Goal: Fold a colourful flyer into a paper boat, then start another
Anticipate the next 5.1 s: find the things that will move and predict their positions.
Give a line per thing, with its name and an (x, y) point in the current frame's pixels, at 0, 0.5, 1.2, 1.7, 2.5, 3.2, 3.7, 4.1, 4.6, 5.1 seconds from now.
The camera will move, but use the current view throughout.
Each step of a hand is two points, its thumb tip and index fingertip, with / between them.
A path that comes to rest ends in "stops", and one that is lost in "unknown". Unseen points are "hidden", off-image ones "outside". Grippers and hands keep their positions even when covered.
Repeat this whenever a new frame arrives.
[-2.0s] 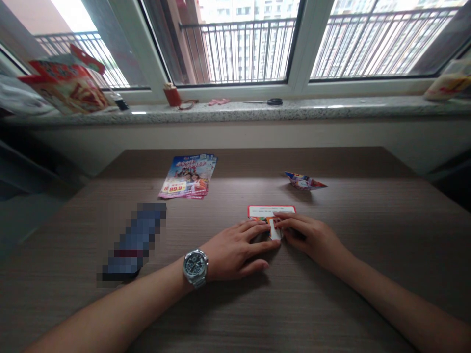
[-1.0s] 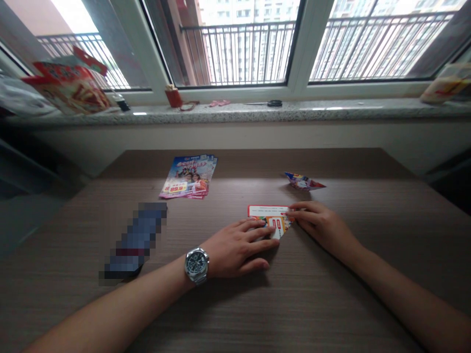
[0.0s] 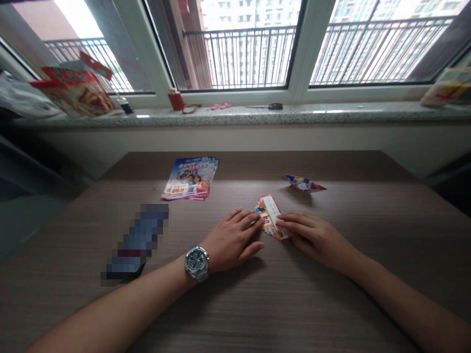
colourful partly folded flyer: (270, 219) (272, 233) (265, 232) (263, 232) (261, 231) stops
right hand: (292, 233)/(275, 224) (286, 238)/(271, 223) (286, 237)/(272, 221) (286, 240)/(272, 227) (283, 235)/(273, 217) (283, 235)/(272, 217) (283, 238)/(272, 220) (284, 243)/(271, 225) (286, 250)/(272, 232) (286, 257)/(270, 242)

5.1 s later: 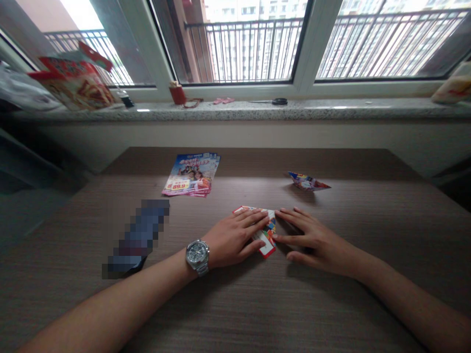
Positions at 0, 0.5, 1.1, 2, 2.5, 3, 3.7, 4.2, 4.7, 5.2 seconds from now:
colourful partly folded flyer: (261, 227) (260, 227) (267, 229) (270, 231) (269, 232) (269, 233) (270, 234) (270, 233) (270, 233) (274, 239)
right hand: (289, 255)/(272, 239) (291, 265)/(273, 248) (287, 248)/(272, 230) (285, 249)/(274, 231) (285, 242)/(273, 236) (286, 235)/(272, 227) (287, 242)/(271, 231) (287, 244)/(271, 229) (286, 244)/(272, 228) (287, 240)/(275, 227)

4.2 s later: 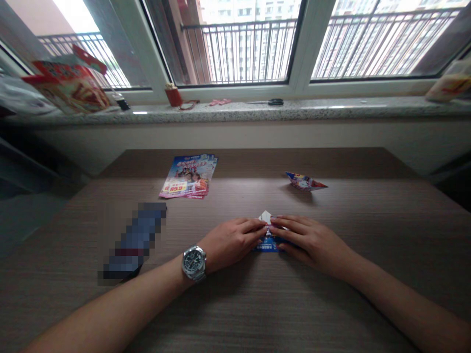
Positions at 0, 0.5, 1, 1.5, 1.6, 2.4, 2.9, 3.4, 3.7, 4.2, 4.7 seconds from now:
colourful partly folded flyer: (267, 234) (267, 234) (271, 240) (269, 238) (269, 238) (279, 238) stops
left hand: (262, 242)/(272, 231) (261, 241)/(271, 230) (265, 254)/(273, 238) (264, 251)/(271, 234) (264, 253)/(272, 233) (269, 265)/(275, 243) (268, 266)/(275, 239) stops
right hand: (284, 245)/(268, 230) (284, 245)/(269, 230) (284, 241)/(272, 228) (283, 245)/(269, 228) (283, 245)/(269, 228) (284, 245)/(270, 228) (283, 245)/(269, 229) (287, 243)/(271, 230) (287, 242)/(272, 231) (287, 240)/(273, 232) (284, 228)/(282, 230)

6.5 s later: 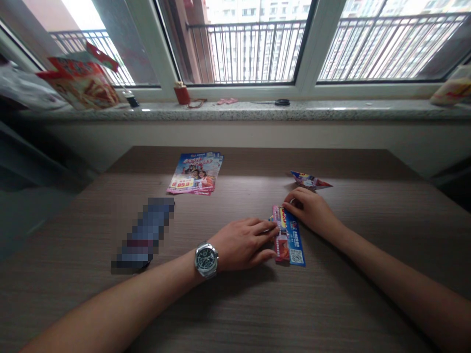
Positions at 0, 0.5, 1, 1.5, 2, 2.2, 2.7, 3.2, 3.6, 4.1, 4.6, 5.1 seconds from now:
colourful partly folded flyer: (286, 233) (281, 224) (281, 224) (281, 224) (281, 224) (280, 224) (281, 224) (280, 225) (279, 227) (275, 226) stops
left hand: (277, 256)/(282, 231) (273, 249)/(278, 224) stops
right hand: (285, 204)/(287, 207) (282, 216)/(284, 219) (281, 213)/(282, 216) (284, 223)/(285, 225) (290, 244)/(290, 246) (291, 248)/(290, 248) (293, 235)/(281, 224) (290, 235)/(279, 221) (290, 240)/(278, 223) (292, 237)/(278, 223) (292, 242)/(279, 222) (291, 241)/(281, 226)

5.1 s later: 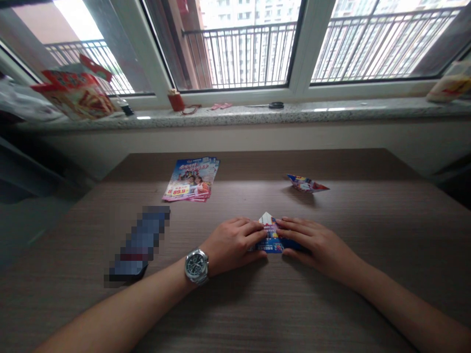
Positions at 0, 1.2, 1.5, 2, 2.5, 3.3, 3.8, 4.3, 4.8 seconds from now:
colourful partly folded flyer: (270, 235) (271, 227) (275, 223) (280, 222) (277, 225) (273, 226) (273, 232) (269, 231) (269, 230)
left hand: (268, 255)/(271, 235) (260, 238)/(265, 230) (256, 227)/(259, 203) (266, 246)/(277, 228) (269, 260)/(279, 240) (268, 253)/(275, 230) (267, 253)/(274, 229) (268, 252)/(271, 228) (265, 247)/(268, 232)
right hand: (287, 249)/(276, 233) (296, 235)/(284, 230) (296, 231)/(290, 225) (291, 229)/(286, 217) (289, 231)/(285, 212) (288, 239)/(276, 230) (286, 242)/(272, 228) (286, 244)/(272, 228) (287, 246)/(275, 235)

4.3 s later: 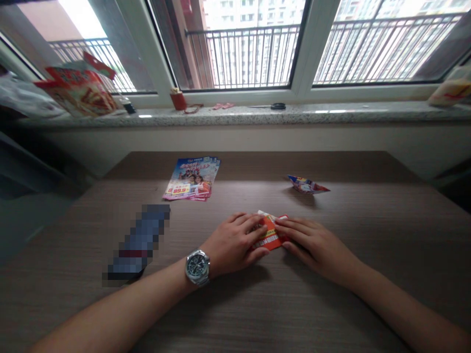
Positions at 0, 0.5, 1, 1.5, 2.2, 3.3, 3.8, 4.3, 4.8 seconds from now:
colourful partly folded flyer: (269, 231) (269, 230) (271, 229) (272, 228) (269, 227) (269, 227) (269, 227) (274, 236) (278, 242)
left hand: (268, 253)/(272, 229) (265, 247)/(269, 233) (266, 254)/(272, 236) (263, 239)/(272, 226) (259, 237)/(272, 230) (262, 245)/(274, 233) (263, 245)/(274, 234) (272, 264)/(280, 245) (273, 273)/(282, 258)
right hand: (287, 245)/(273, 229) (287, 247)/(275, 236) (289, 244)/(280, 241) (287, 235)/(281, 230) (284, 248)/(268, 232) (285, 246)/(270, 231) (286, 248)/(271, 232) (288, 245)/(277, 232) (289, 243)/(278, 235)

